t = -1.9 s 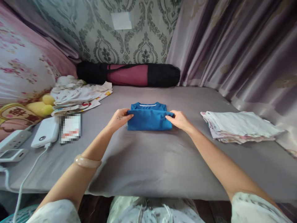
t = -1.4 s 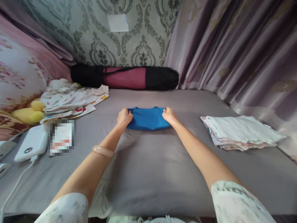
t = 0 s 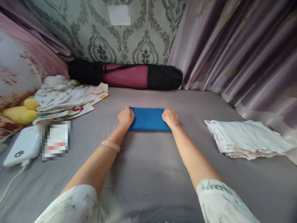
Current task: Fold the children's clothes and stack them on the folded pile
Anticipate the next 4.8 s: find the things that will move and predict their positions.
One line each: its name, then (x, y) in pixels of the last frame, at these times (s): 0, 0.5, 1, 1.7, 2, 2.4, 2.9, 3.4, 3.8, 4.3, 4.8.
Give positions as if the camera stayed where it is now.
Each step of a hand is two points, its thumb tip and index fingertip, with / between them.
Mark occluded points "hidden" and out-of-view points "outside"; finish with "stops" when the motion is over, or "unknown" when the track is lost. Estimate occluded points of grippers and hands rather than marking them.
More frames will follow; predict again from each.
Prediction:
left hand: (132, 110)/(129, 111) (136, 111)/(131, 110) (146, 119)/(142, 112) (145, 116)/(140, 110) (145, 115)/(139, 109) (139, 117)/(135, 111) (133, 117)/(133, 109) (123, 114)/(125, 107) (120, 114)/(123, 107) (122, 112)/(124, 108) (138, 117)/(136, 110)
right hand: (165, 109)/(166, 111) (165, 110)/(165, 110) (148, 120)/(147, 113) (154, 116)/(158, 109) (155, 115)/(158, 109) (158, 115)/(161, 110) (143, 114)/(147, 109) (136, 113)/(140, 106) (133, 115)/(137, 109) (126, 116)/(129, 109) (141, 113)/(143, 107)

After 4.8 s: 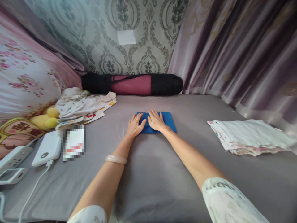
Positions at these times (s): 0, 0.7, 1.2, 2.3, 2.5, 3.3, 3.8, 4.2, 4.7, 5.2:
blue children's shirt: (155, 123) (155, 123) (155, 123) (154, 123) (154, 123) (156, 110) (155, 121) stops
right hand: (148, 117)/(148, 111) (157, 116)/(157, 111) (161, 117)/(163, 114) (165, 115)/(162, 114) (165, 116)/(163, 115) (173, 104)/(167, 101) (174, 129)/(165, 128) (172, 126)/(165, 127) (155, 125)/(153, 117) (156, 119)/(154, 113)

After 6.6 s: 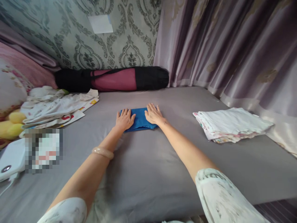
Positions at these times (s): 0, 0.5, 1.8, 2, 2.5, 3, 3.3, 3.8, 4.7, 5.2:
left hand: (135, 115)/(131, 109) (132, 115)/(128, 110) (122, 117)/(123, 112) (122, 118)/(123, 113) (117, 118)/(121, 113) (113, 114)/(117, 112) (116, 113)/(120, 111) (131, 121)/(129, 114) (133, 123)/(129, 114) (131, 121)/(128, 114)
right hand: (145, 111)/(147, 106) (147, 111)/(150, 107) (135, 115)/(137, 108) (129, 116)/(132, 110) (129, 116)/(132, 110) (118, 119)/(120, 112) (121, 113)/(122, 109) (138, 118)/(138, 111) (147, 114)/(149, 108) (151, 110)/(150, 107)

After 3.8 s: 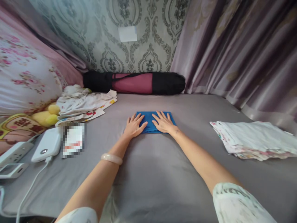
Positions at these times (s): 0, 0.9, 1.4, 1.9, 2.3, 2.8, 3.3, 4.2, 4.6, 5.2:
blue children's shirt: (155, 122) (155, 122) (155, 122) (155, 123) (154, 122) (156, 123) (182, 119) (284, 134) (288, 137) (278, 140)
left hand: (147, 123)/(144, 116) (148, 125)/(144, 116) (147, 123)/(143, 116) (139, 120)/(134, 121) unknown
right hand: (153, 121)/(153, 115) (162, 119)/(164, 112) (166, 115)/(165, 112) (171, 119)/(173, 120) (170, 120)/(172, 120) (171, 118)/(174, 120) (196, 115)/(201, 117) (290, 125)/(295, 119) (294, 127)/outside (288, 131)/(285, 129)

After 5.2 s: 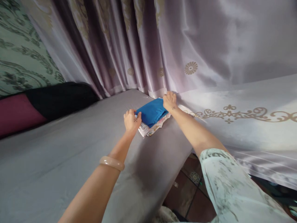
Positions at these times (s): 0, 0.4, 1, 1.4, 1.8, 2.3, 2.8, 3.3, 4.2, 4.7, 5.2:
left hand: (140, 113)/(137, 112) (153, 120)/(147, 112) (152, 125)/(144, 113) (114, 137)/(109, 129) (72, 155)/(65, 148) (39, 168)/(30, 165) (7, 179)/(17, 171) outside outside unknown
right hand: (163, 99)/(164, 97) (154, 104)/(155, 100) (154, 105)/(156, 101) (144, 110)/(144, 106) (146, 110)/(146, 106) (104, 133)/(102, 127) (56, 163)/(60, 152) (56, 162)/(60, 151) unknown

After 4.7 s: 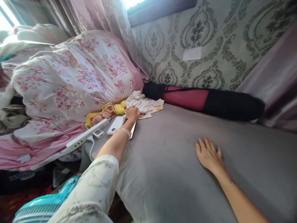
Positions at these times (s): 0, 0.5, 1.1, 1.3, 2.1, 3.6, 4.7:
white patterned baby garment: (138, 101) (137, 102) (146, 98) (157, 101) (208, 123) (235, 157) (219, 157)
left hand: (138, 110)/(137, 111) (133, 105)/(133, 105) (146, 84)/(148, 83) (159, 84)/(160, 85) (214, 88)/(216, 90) (237, 138)/(236, 135) (219, 131)/(214, 137)

